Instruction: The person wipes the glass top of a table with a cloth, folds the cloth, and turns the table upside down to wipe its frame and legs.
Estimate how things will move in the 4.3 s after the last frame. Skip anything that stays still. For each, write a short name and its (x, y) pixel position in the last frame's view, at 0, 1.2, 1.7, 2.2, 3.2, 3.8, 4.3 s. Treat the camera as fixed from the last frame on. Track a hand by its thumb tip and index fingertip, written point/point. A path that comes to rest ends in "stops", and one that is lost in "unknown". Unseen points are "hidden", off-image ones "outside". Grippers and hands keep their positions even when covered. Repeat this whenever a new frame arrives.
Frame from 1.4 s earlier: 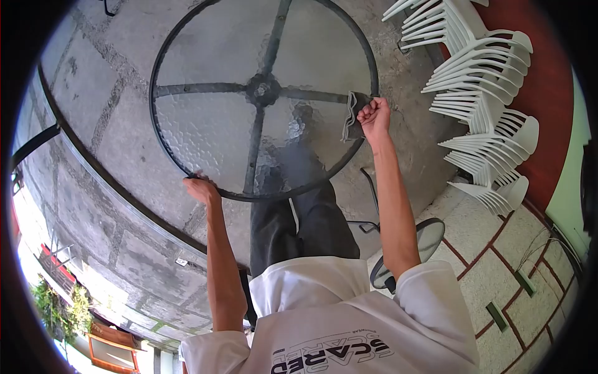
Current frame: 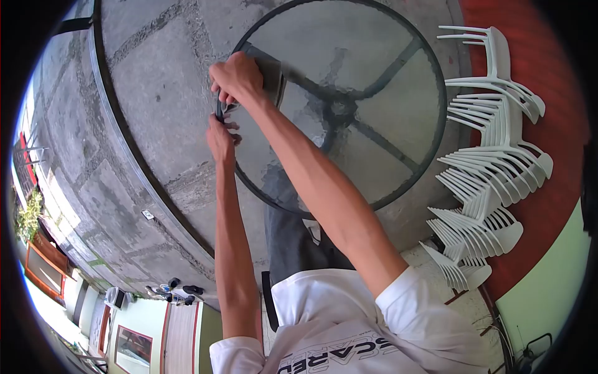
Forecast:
grey cleaning cloth: (265, 79) (301, 139) (383, 52) (411, 102) (260, 106) (432, 86) (375, 187)
left hand: (208, 116)/(230, 119) (211, 116)/(221, 125) stops
right hand: (219, 73)/(217, 88) (275, 154)/(273, 126) (370, 44)/(394, 31) (401, 96)/(424, 84) (241, 119)/(233, 90) (427, 81)/(438, 66) (370, 181)/(390, 170)

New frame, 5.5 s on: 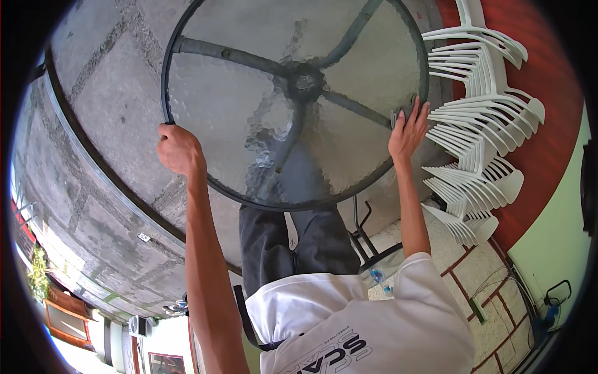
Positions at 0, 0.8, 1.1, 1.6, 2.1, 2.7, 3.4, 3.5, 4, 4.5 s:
grey cleaning cloth: (406, 117) (245, 128) (379, 41) (295, 83) (241, 82) (195, 80) (301, 188) (330, 143) (385, 89) (380, 29)
right hand: (401, 113)/(417, 98) (230, 149)/(211, 122) (369, 37)/(385, 18) (282, 97)/(275, 60) (232, 101)/(214, 68) (187, 107)/(163, 72) (300, 201)/(279, 186) (317, 157)/(308, 130) (379, 102)/(389, 91) (383, 26)/(391, 34)

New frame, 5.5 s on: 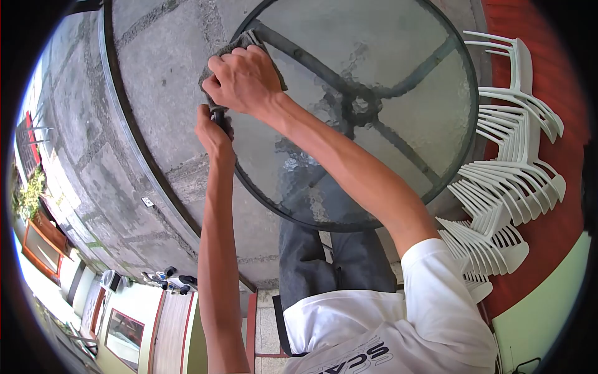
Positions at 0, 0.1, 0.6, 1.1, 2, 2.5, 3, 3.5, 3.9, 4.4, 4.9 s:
grey cleaning cloth: (243, 64) (238, 85) (295, 214) (426, 179) (299, 167) (372, 170) (378, 170) (373, 172) (375, 156) (400, 59) (416, 5)
left hand: (201, 108)/(219, 111) (194, 112)/(213, 108) (212, 72)/(234, 78) (215, 68)/(230, 89) (212, 70)/(228, 89) (211, 69)/(225, 88) (352, 161)/(354, 150) (350, 215)/(356, 201) (372, 162)/(354, 128) (398, 56)/(380, 17) unknown
right hand: (213, 76)/(224, 77) (208, 99)/(219, 97) (287, 229)/(296, 228) (437, 176)/(435, 183) (301, 169)/(306, 175) (405, 152)/(408, 141) (406, 161)/(405, 151) (405, 213)/(400, 204) (359, 171)/(358, 136) (378, 69)/(383, 29) (386, 12)/outside

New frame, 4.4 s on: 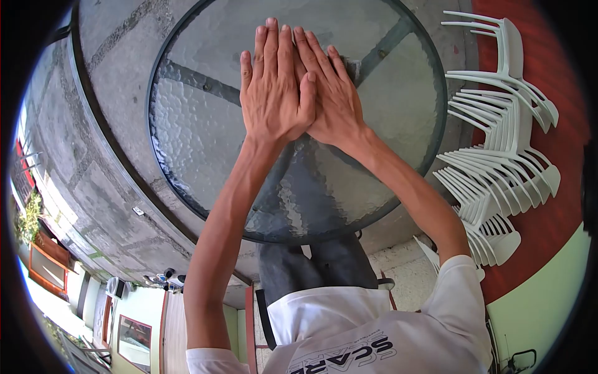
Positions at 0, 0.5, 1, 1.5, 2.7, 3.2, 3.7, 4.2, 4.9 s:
grey cleaning cloth: (316, 75) outside (427, 39) (446, 102) (223, 212) (217, 28) (426, 61) (396, 141) (351, 228)
right hand: (290, 93)/(289, 42) (293, 18)/outside (399, 41)/(428, 7) (424, 99)/(459, 79) (209, 214)/(207, 190) (193, 36)/outside (420, 51)/(444, 31) (367, 208)/(395, 204) (342, 226)/(361, 230)

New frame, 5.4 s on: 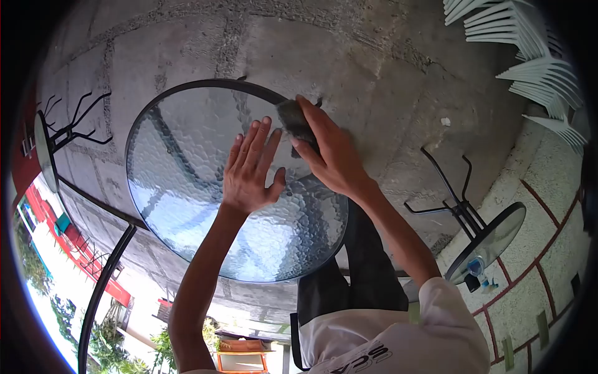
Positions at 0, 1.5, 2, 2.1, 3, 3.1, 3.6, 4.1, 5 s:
grey cleaning cloth: (297, 123) (138, 127) (186, 97) (170, 100) (140, 211) (147, 228) (197, 263) (237, 273) (318, 260)
left hand: (278, 164)/(275, 130) (192, 152)/(165, 160) (180, 258)/(169, 256) (188, 264)/(186, 258) (174, 277)/(180, 261) (172, 279)/(176, 263) (216, 284)/(212, 273) (254, 297)/(251, 283) (336, 279)/(332, 266)
right hand: (293, 142)/(301, 97) (127, 148)/(134, 112) (168, 124)/(201, 71) (142, 124)/(183, 73) (143, 223)/(134, 198) (152, 239)/(144, 217) (219, 281)/(212, 271) (257, 292)/(250, 281) (344, 278)/(333, 273)

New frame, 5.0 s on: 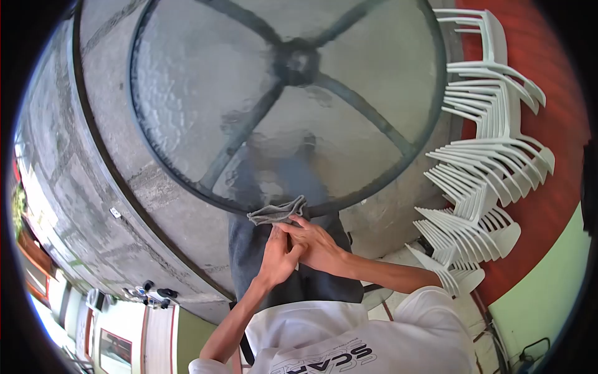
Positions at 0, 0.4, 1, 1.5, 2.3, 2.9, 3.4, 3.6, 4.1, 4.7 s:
grey cleaning cloth: (278, 211) (350, 196) (425, 146) (455, 127) (364, 169) (330, 204) (303, 196) (302, 191) (300, 193) (311, 184)
left hand: (303, 244)/(293, 229) (370, 220)/(354, 213) (431, 149)/(423, 145) (456, 131)/(447, 126) (344, 186)/(346, 164) (320, 215)/(306, 203) (273, 208)/(272, 192) (282, 216)/(278, 202) (279, 207)/(272, 199) (208, 154)/(215, 155)
right hand: (293, 250)/(282, 238) (347, 226)/(346, 217) (402, 179)/(403, 174) (419, 172)/(422, 160) (389, 198)/(393, 178) (335, 208)/(341, 193) (304, 212)/(319, 188) (296, 211)/(313, 188) (300, 219)/(313, 192) (386, 206)/(385, 201)

